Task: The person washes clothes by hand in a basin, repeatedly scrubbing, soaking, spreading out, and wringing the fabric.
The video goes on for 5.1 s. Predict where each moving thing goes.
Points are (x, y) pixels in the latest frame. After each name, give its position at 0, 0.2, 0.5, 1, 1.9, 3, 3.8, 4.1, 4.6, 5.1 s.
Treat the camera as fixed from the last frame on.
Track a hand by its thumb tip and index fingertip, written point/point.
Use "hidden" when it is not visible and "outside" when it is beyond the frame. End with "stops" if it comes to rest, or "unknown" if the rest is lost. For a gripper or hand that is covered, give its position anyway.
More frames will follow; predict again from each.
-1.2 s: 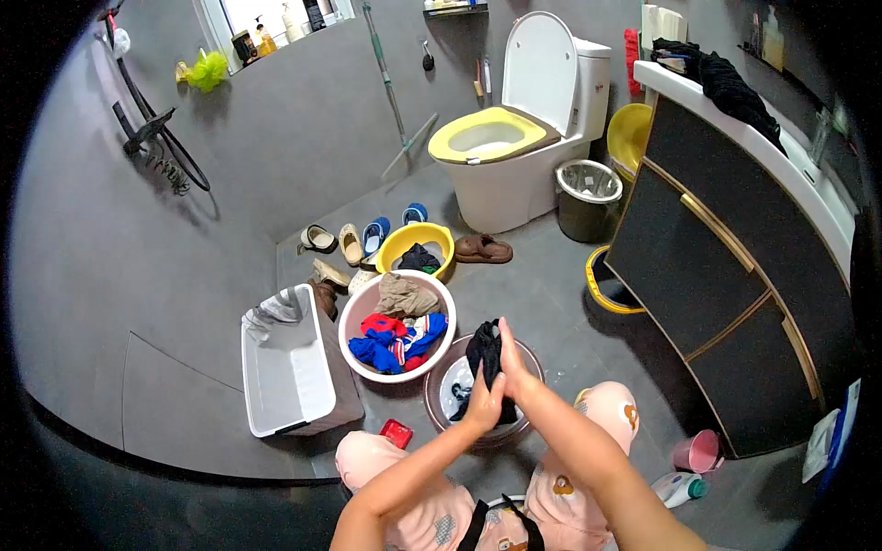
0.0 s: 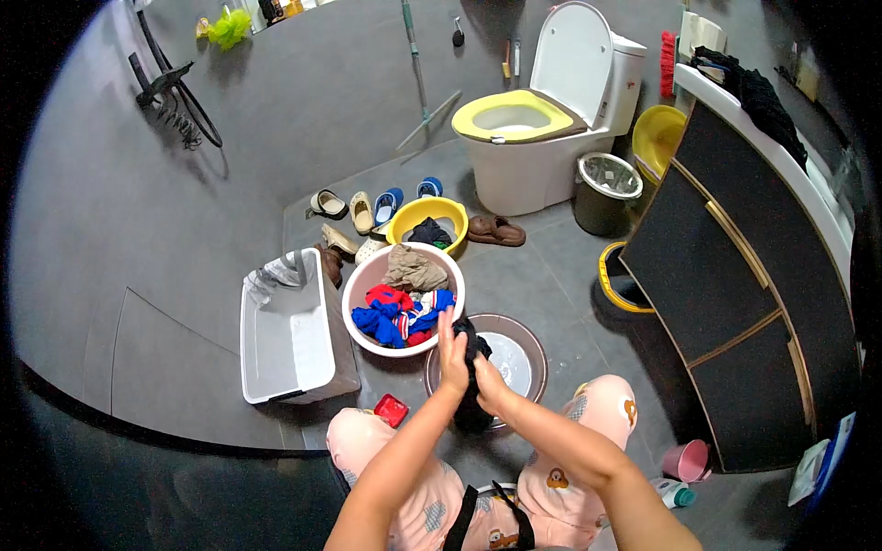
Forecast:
black garment: (471, 372) (469, 369) (488, 358) (468, 365) (468, 385) (478, 358) (475, 367) (475, 374) (469, 367) (478, 366)
left hand: (458, 333)/(449, 310) (445, 330)/(471, 336) (486, 345)/(488, 337) (455, 337)/(470, 339) (450, 338)/(466, 340) (473, 353)/(482, 351) (472, 362)/(475, 351) (460, 355)/(460, 353) (446, 333)/(444, 329) (490, 350)/(479, 324)
right hand: (473, 346)/(454, 347) (470, 351)/(455, 356) (484, 329)/(473, 337) (468, 354)/(454, 351) (466, 360)/(455, 357) (475, 339)/(456, 352) (478, 349)/(462, 356) (480, 342)/(463, 352) (490, 340)/(463, 346) (499, 339)/(464, 345)

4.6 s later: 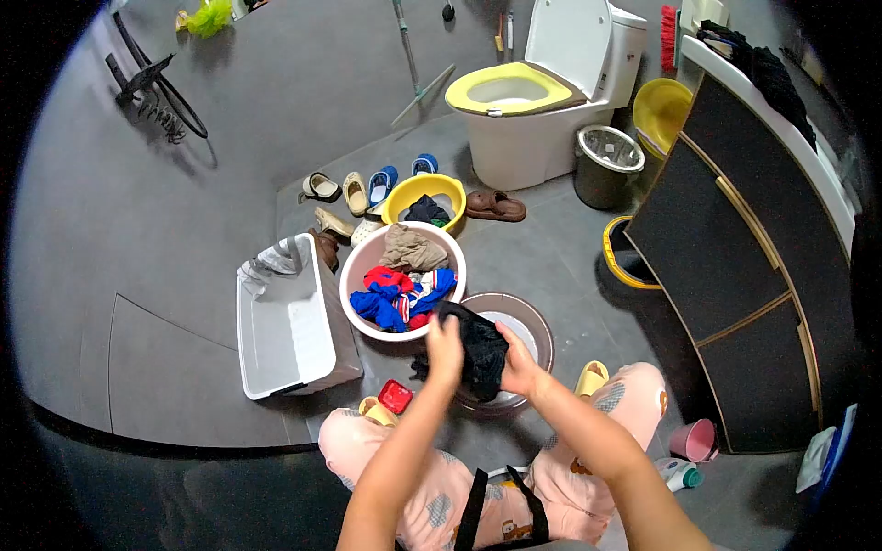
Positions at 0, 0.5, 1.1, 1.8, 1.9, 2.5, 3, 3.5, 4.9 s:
black garment: (475, 353) (486, 351) (490, 348) (487, 366) (491, 364) (489, 361) (491, 375) (487, 354) (471, 369)
left hand: (450, 318)/(447, 313) (497, 335)/(485, 307) (481, 337)/(481, 322) (460, 329)/(482, 330) (457, 331)/(481, 325) (469, 328)/(473, 328) (472, 344)/(465, 347) (502, 351)/(491, 349) (474, 367)/(464, 353)
right hand: (497, 324)/(469, 331) (507, 322)/(470, 330) (497, 332)/(475, 338) (493, 344)/(489, 347) (510, 334)/(500, 338) (509, 345)/(511, 340) (497, 349)/(501, 345) (501, 352)/(485, 351) (481, 370)/(466, 372)

